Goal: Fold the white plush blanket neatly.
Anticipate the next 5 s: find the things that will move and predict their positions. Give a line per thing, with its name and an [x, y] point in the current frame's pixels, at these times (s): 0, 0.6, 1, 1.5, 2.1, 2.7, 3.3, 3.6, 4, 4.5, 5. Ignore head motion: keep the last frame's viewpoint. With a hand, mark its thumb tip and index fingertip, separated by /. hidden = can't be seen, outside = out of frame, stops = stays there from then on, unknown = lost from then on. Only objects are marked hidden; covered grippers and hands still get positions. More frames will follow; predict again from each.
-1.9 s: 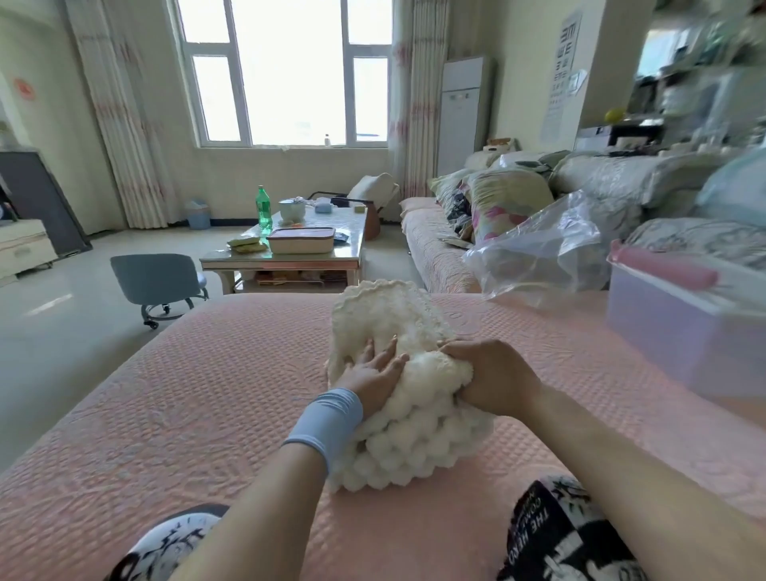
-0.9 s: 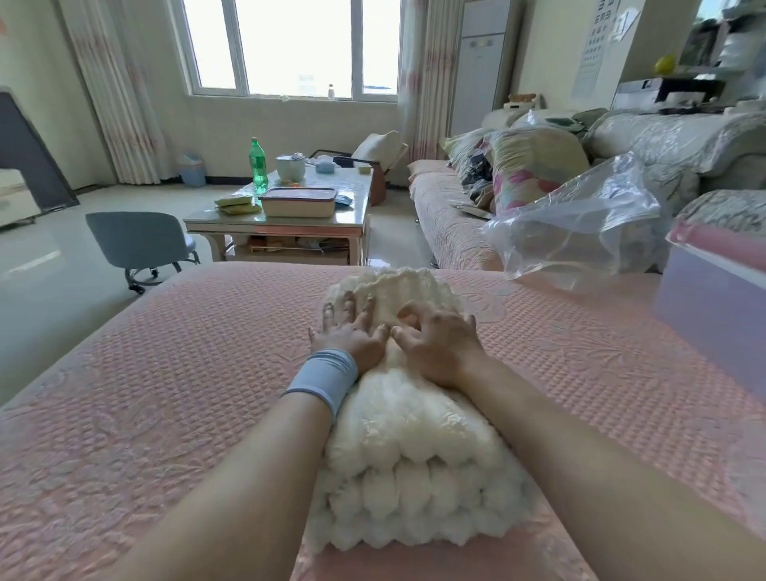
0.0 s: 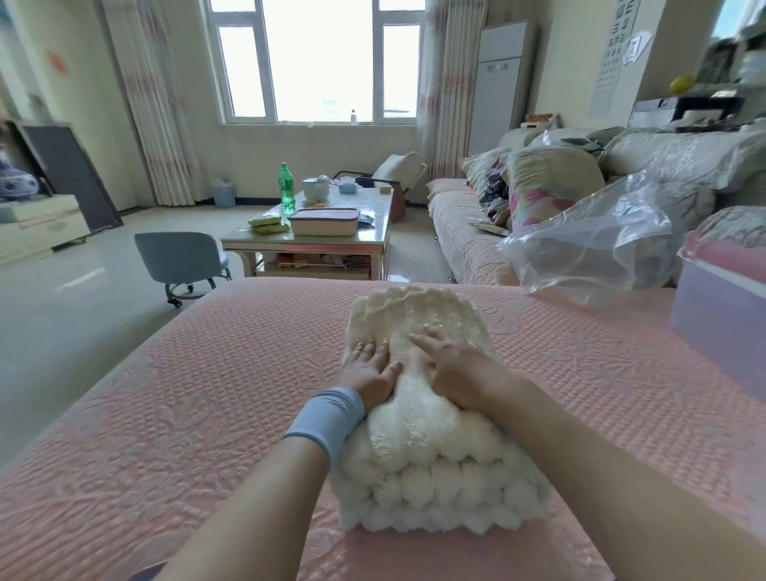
white plush blanket: [429, 407] [434, 391] [439, 381] [460, 356] [432, 327] [418, 369] [408, 360] [408, 365] [470, 343] [616, 378] [614, 391]
left hand: [397, 361]/[383, 338] [374, 426]/[374, 389] [354, 407]/[350, 378] [400, 331]/[410, 354] [426, 355]/[479, 303] [450, 373]/[446, 334] [375, 386]/[401, 322] [408, 423]/[417, 327] [455, 339]/[486, 306] [617, 416]/[648, 371] [641, 353]/[616, 320]
right hand: [418, 358]/[410, 327] [388, 455]/[386, 415] [385, 476]/[398, 412] [397, 429]/[441, 353] [443, 418]/[418, 383] [457, 403]/[448, 332] [470, 395]/[458, 311] [472, 386]/[455, 324] [554, 351]/[531, 330] [729, 439]/[715, 400] [681, 385]/[713, 414]

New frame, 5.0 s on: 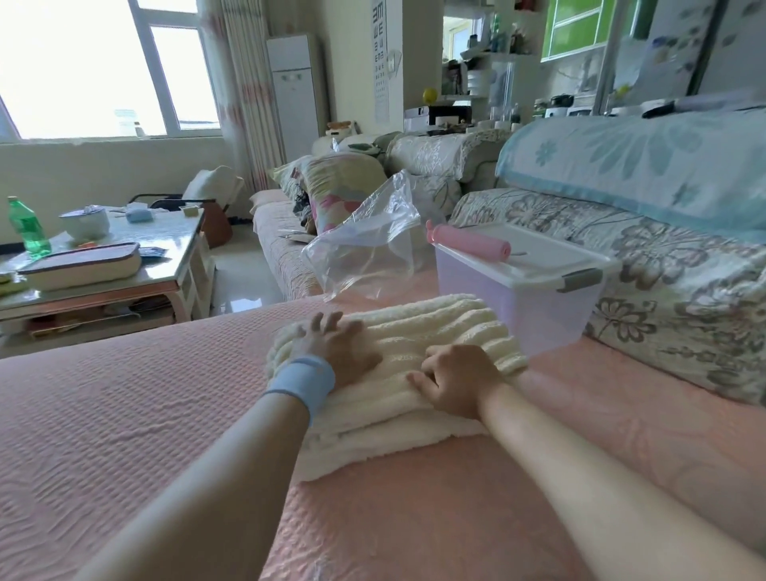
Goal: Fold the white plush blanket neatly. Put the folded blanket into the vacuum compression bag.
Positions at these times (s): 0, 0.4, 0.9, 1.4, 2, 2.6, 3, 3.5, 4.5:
white plush blanket: [393, 381] [392, 389] [397, 398] [415, 365] stops
clear vacuum compression bag: [373, 240] [373, 240] [373, 240] [373, 240] [376, 243] [349, 243] [281, 247] outside [145, 358]
left hand: [379, 350]/[362, 321] [353, 353]/[336, 325] [358, 343]/[340, 326] [329, 278]/[323, 267] [333, 304]/[323, 292] [300, 292]/[304, 286] [187, 275]/[201, 276] outside [107, 437]/[10, 399]
right hand: [407, 372]/[436, 388] [404, 336]/[418, 302] [409, 339]/[429, 323] [365, 270]/[371, 263] [360, 301]/[354, 275] [326, 290]/[327, 294] [251, 282]/[245, 274] outside [215, 329]/[210, 340]

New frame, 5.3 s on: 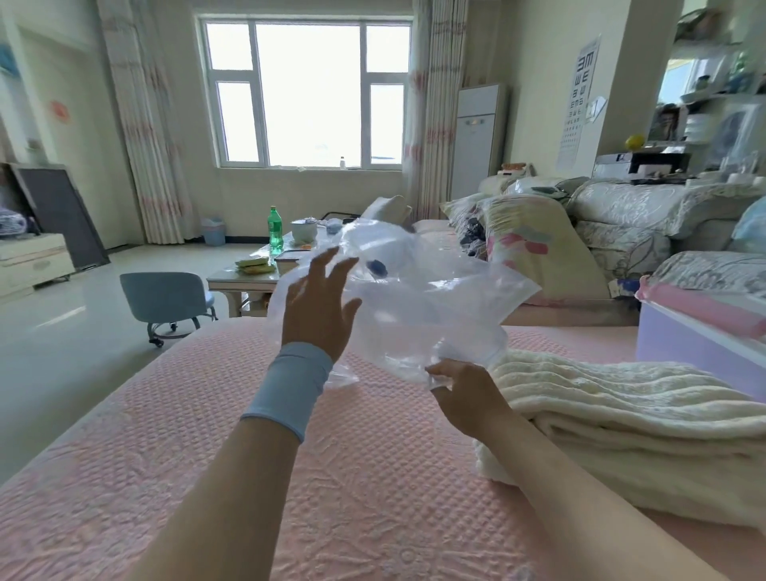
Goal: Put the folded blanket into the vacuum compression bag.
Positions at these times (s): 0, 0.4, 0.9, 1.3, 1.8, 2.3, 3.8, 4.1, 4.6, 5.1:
clear vacuum compression bag: [401, 300] [383, 318] [374, 343] [340, 349] [305, 385] [297, 385] [257, 406] [252, 396] [244, 401] [239, 409]
left hand: [360, 297]/[355, 254] [321, 371]/[309, 320] [349, 355]/[345, 344] [214, 391]/[242, 359] [242, 359]/[216, 351] [316, 410]/[272, 330] [272, 402]/[269, 380] [321, 451]/[297, 403] [231, 488]/[269, 440] [347, 427]/[341, 401]
right hand: [434, 383]/[424, 371] [464, 363]/[469, 323] [391, 386]/[383, 328] [363, 412]/[353, 357] [336, 437]/[355, 394] [326, 355]/[328, 343] [336, 437]/[339, 417] [329, 528]/[358, 484] [370, 511]/[375, 497] [395, 421]/[416, 386]

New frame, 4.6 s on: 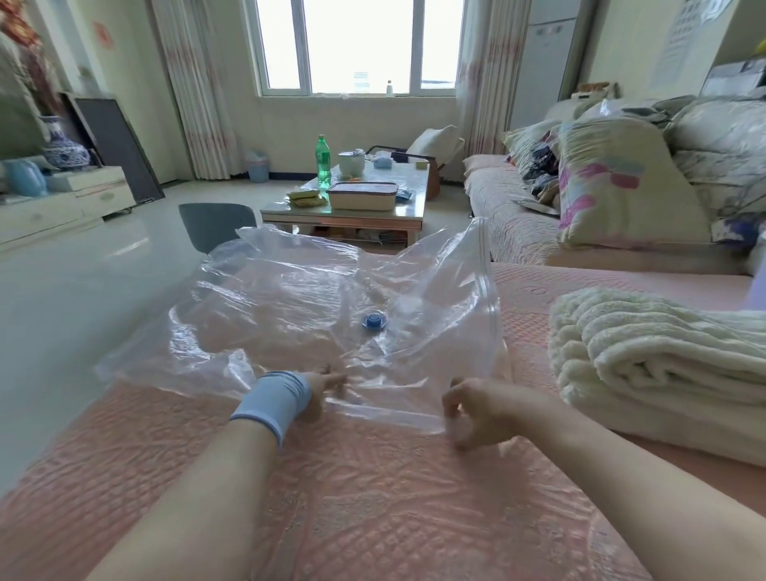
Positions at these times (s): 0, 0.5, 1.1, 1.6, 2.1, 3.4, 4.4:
clear vacuum compression bag: [323, 323] [317, 331] [329, 335] [341, 344] [314, 359] [320, 353] [335, 343]
left hand: [312, 404]/[343, 364] [426, 357]/[416, 332] [458, 337]/[479, 289] [467, 327]/[489, 306] [467, 334]/[462, 304] [475, 299]/[468, 250] [472, 327]/[457, 345]
right hand: [450, 438]/[453, 425] [476, 354]/[499, 321] [546, 339]/[513, 324] [552, 341]/[531, 307] [486, 312]/[483, 315] [496, 306]/[484, 312] [477, 360]/[466, 321]

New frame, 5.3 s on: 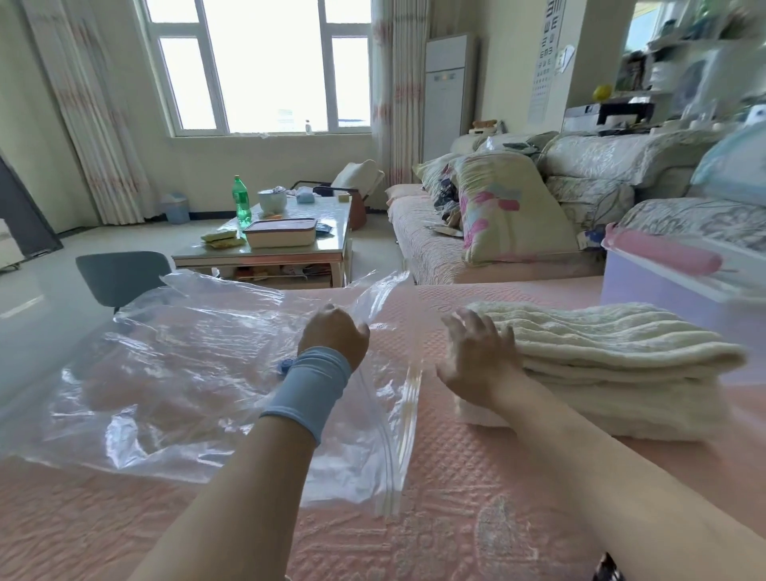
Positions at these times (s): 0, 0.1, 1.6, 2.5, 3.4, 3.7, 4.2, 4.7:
white plush blanket: [598, 365] [588, 365] [498, 374] [389, 366] [316, 337] [296, 349] [288, 349] [296, 349]
clear vacuum compression bag: [221, 389] [225, 390] [253, 391] [231, 395] [218, 372] [200, 373] [202, 373] [202, 362]
left hand: [359, 319]/[341, 338] [367, 334]/[365, 339] [409, 342]/[413, 321] [399, 328]/[402, 313] [389, 300]/[400, 288] [370, 321]/[375, 310] [387, 362]/[383, 350] [366, 388]/[354, 331]
right hand: [431, 359]/[444, 307] [460, 389]/[503, 306] [463, 424]/[471, 318] [395, 391]/[396, 336] [380, 311]/[388, 316] [359, 364]/[353, 334] [393, 351]/[359, 300] [400, 343]/[390, 344]

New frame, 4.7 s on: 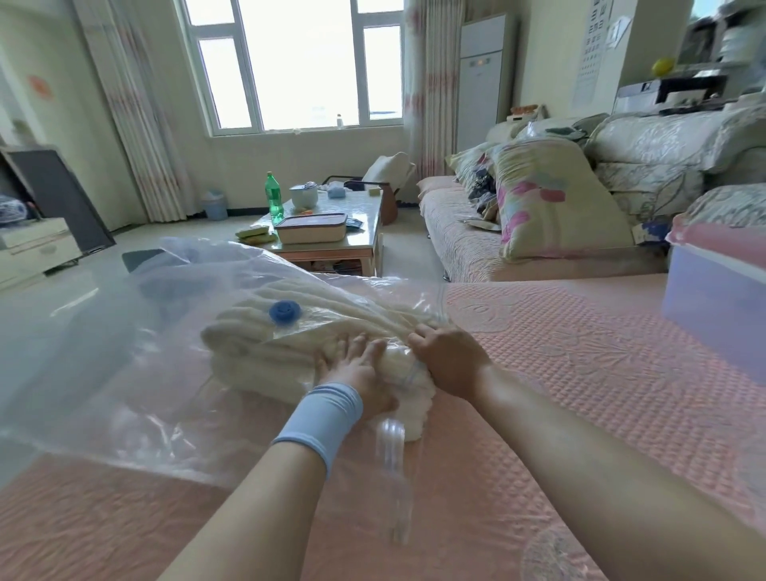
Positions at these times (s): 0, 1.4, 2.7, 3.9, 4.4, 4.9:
white plush blanket: [323, 353] [436, 366] [448, 333] [452, 337] [447, 318] [453, 252]
clear vacuum compression bag: [227, 365] [407, 352] [399, 338] [407, 344] [413, 314] [415, 248]
left hand: [397, 398]/[384, 334] [363, 402]/[373, 416] [363, 394]/[376, 390] [371, 420]/[390, 411] [376, 371]/[388, 364] [402, 275]/[404, 285]
right hand: [435, 350]/[424, 350] [410, 432]/[394, 395] [422, 417]/[416, 416] [416, 426]/[421, 399] [443, 373]/[446, 375] [462, 295]/[453, 298]

